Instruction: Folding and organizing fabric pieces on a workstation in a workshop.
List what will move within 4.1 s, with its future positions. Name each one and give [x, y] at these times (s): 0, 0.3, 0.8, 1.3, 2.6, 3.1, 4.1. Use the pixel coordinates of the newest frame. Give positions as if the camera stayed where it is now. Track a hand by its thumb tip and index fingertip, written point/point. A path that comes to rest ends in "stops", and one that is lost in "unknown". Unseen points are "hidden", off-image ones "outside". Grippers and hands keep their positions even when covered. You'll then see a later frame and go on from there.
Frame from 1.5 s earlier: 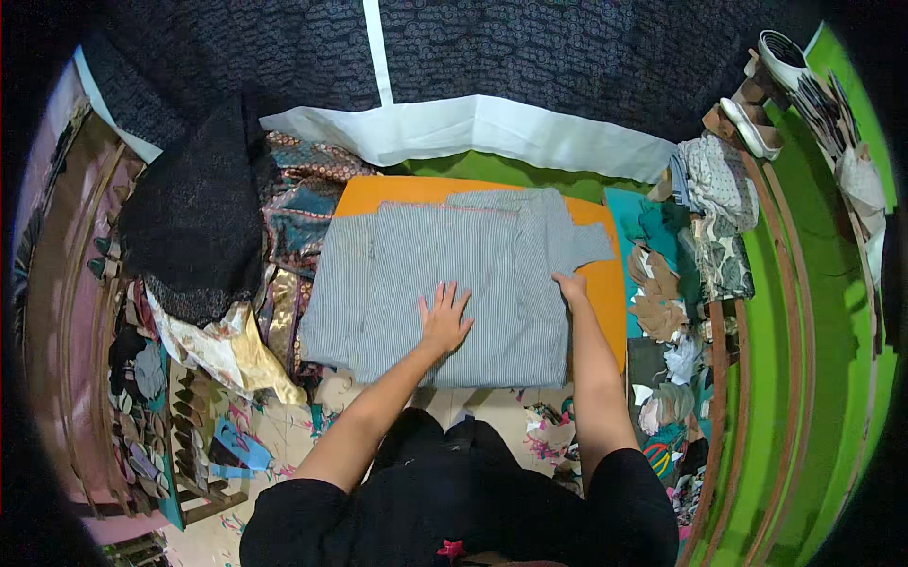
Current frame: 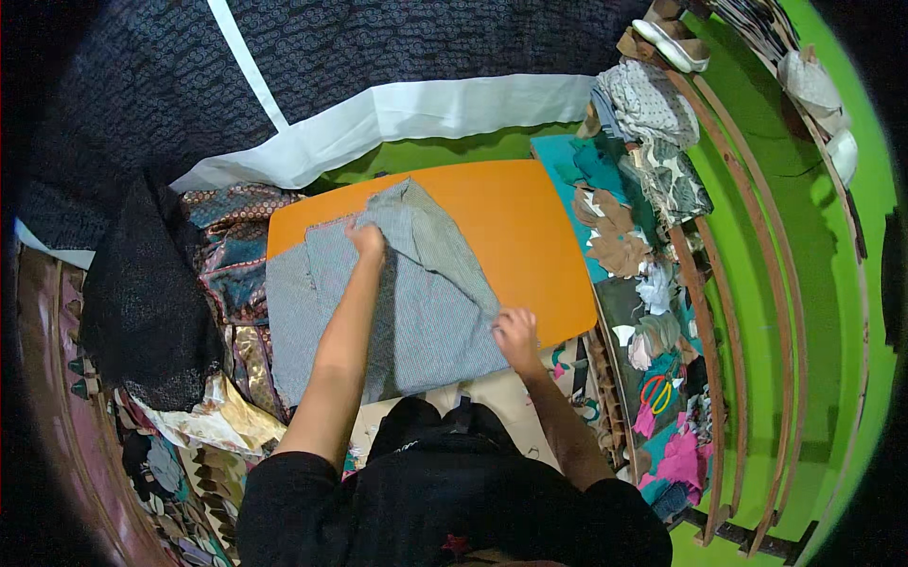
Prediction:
grey striped fabric: [390, 301] [393, 294] [395, 294] [391, 287] [375, 309] [375, 320] [362, 247]
left hand: [372, 218]/[352, 216] [396, 229]/[365, 215] [416, 192]/[409, 191] [444, 204]/[443, 185] [338, 386]/[358, 375] [327, 408]/[328, 395] [294, 259]/[287, 253]
right hand: [496, 329]/[498, 324] [485, 333]/[488, 334] [493, 336]/[510, 317] [499, 336]/[525, 318] [513, 344]/[523, 336] [528, 337]/[532, 328] [435, 193]/[452, 173]

